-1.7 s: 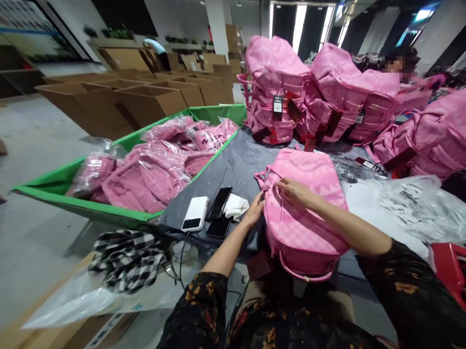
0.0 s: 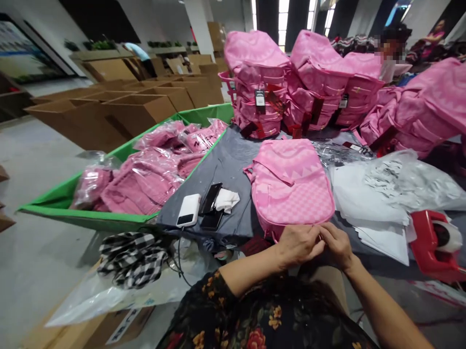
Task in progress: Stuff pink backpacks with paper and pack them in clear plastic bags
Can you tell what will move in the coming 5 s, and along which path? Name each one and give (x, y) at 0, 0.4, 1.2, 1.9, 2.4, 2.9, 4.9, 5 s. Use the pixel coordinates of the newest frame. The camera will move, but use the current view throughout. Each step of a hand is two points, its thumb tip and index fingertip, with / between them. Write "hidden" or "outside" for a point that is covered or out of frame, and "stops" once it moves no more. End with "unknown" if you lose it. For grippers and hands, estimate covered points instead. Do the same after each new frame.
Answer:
pink backpack: (291, 189) (296, 205) (296, 195) (284, 185) (288, 183) (293, 183) (286, 176) (282, 191)
left hand: (320, 241)/(313, 235) (294, 244)/(294, 247) (268, 204)/(265, 204) (304, 239)/(300, 237) (333, 223)/(329, 228) (308, 237)/(307, 239) unknown
right hand: (318, 237)/(309, 228) (341, 203)/(338, 206) (291, 241)/(289, 232) (316, 232)/(318, 220) unknown

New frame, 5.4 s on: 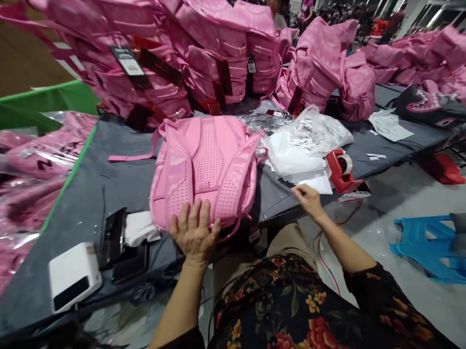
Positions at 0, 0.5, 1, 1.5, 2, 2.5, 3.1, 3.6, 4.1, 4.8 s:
white tissue paper sheet: (315, 184) (307, 185) (311, 184) (298, 226) (271, 231) (269, 220) (254, 228) (264, 216) (269, 221) (268, 219)
left hand: (217, 220)/(206, 202) (203, 215)/(195, 199) (278, 214)/(277, 197) (284, 214)/(283, 220) (249, 211)/(249, 214) (254, 223)/(256, 226) (230, 225)/(233, 220) (244, 209)/(241, 212) (238, 214)/(238, 219) (240, 207)/(240, 210)
right hand: (292, 190)/(292, 193) (304, 177)/(307, 178) (309, 177)/(314, 180) (294, 218)/(292, 211) (276, 221)/(272, 223) (246, 209)/(255, 213) (241, 216)/(245, 211) (243, 199)/(247, 201) (235, 215)/(237, 218) (242, 210)/(240, 205)

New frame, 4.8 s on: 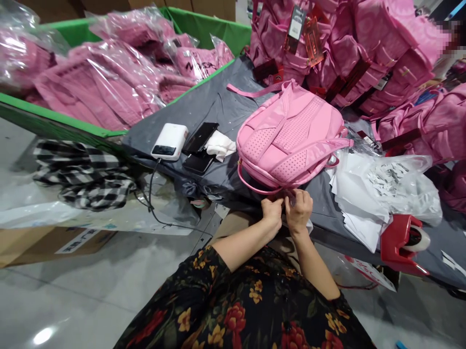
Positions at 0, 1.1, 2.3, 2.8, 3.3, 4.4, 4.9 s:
pink backpack: (291, 138) (291, 138) (291, 138) (291, 138) (291, 138) (291, 138) (302, 183)
white tissue paper sheet: (304, 223) (285, 215) (298, 221) (298, 223) (294, 216) (295, 234) (295, 264)
left hand: (288, 193)/(284, 195) (282, 202)/(283, 198) (291, 204)/(287, 206) (295, 206)/(288, 205) (297, 206)/(292, 198) (291, 202)/(287, 198) (232, 236)/(237, 246)
right hand: (289, 196)/(289, 192) (288, 195)/(287, 200) (417, 258)/(412, 268) (396, 251)/(390, 267) (290, 200)/(293, 203) (291, 198)/(293, 211) (304, 248)/(305, 246)

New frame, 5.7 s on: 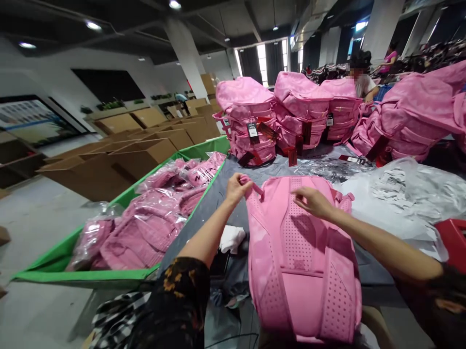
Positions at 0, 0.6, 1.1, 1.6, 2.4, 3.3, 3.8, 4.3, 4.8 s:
pink backpack: (302, 257) (299, 258) (295, 259) (300, 247) (296, 248) (297, 252) (290, 262) (294, 267) (295, 255)
left hand: (253, 182)/(249, 182) (255, 188)/(247, 189) (275, 185)/(272, 182) (329, 185)/(340, 180) (308, 244)/(314, 253) (271, 175)/(269, 179) (264, 183)/(260, 182) (268, 200)/(269, 195) (276, 194)/(275, 194)
right hand: (293, 199)/(288, 197) (263, 197)/(258, 196) (324, 227)/(328, 233) (336, 177)/(343, 176) (311, 169)/(317, 171) (298, 186)/(297, 178) (297, 184)/(292, 183) (294, 198)/(291, 192) (291, 194)/(293, 189)

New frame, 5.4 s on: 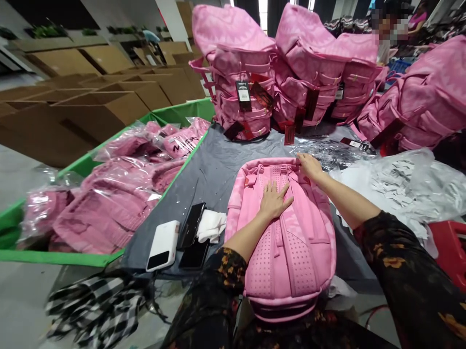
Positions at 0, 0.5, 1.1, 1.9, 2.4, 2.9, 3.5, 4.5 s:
pink backpack: (282, 233) (279, 222) (278, 208) (279, 207) (282, 251) (280, 251) (285, 252) (288, 255)
clear plastic bag: (328, 150) (328, 150) (328, 150) (328, 150) (328, 150) (324, 160) (317, 161) (294, 226)
left hand: (292, 198)/(288, 185) (285, 188)/(282, 180) (292, 257)/(282, 260) (281, 225)/(281, 209) (287, 248)/(283, 223) (287, 216)/(283, 197) (291, 214)/(289, 204) (262, 222)/(252, 205)
right hand: (297, 170)/(295, 162) (292, 173)/(290, 167) (276, 208)/(273, 199) (273, 265)/(272, 264) (294, 194)/(293, 181) (322, 180)/(322, 177) (316, 154)/(315, 155) (282, 192)/(282, 193)

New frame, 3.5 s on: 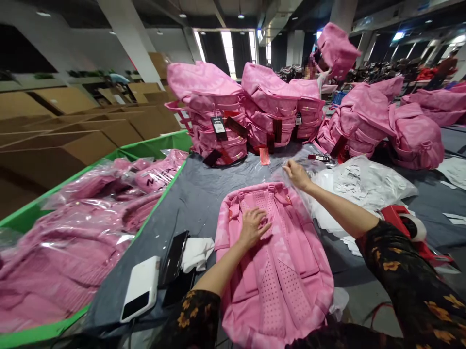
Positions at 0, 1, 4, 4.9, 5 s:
pink backpack: (273, 262) (276, 261) (280, 265) (272, 203) (272, 203)
white tissue paper sheet: (339, 302) (339, 302) (339, 302) (315, 252) (317, 253)
clear plastic bag: (285, 173) (271, 223) (280, 271) (269, 225) (270, 226)
left hand: (272, 222)/(270, 214) (246, 233)/(235, 220) (250, 323)/(254, 335) (298, 246)/(298, 250) (306, 254)/(301, 249)
right hand: (284, 168)/(285, 168) (261, 204)/(261, 204) (333, 311)/(345, 326) (343, 275)/(337, 277) (342, 276)/(335, 275)

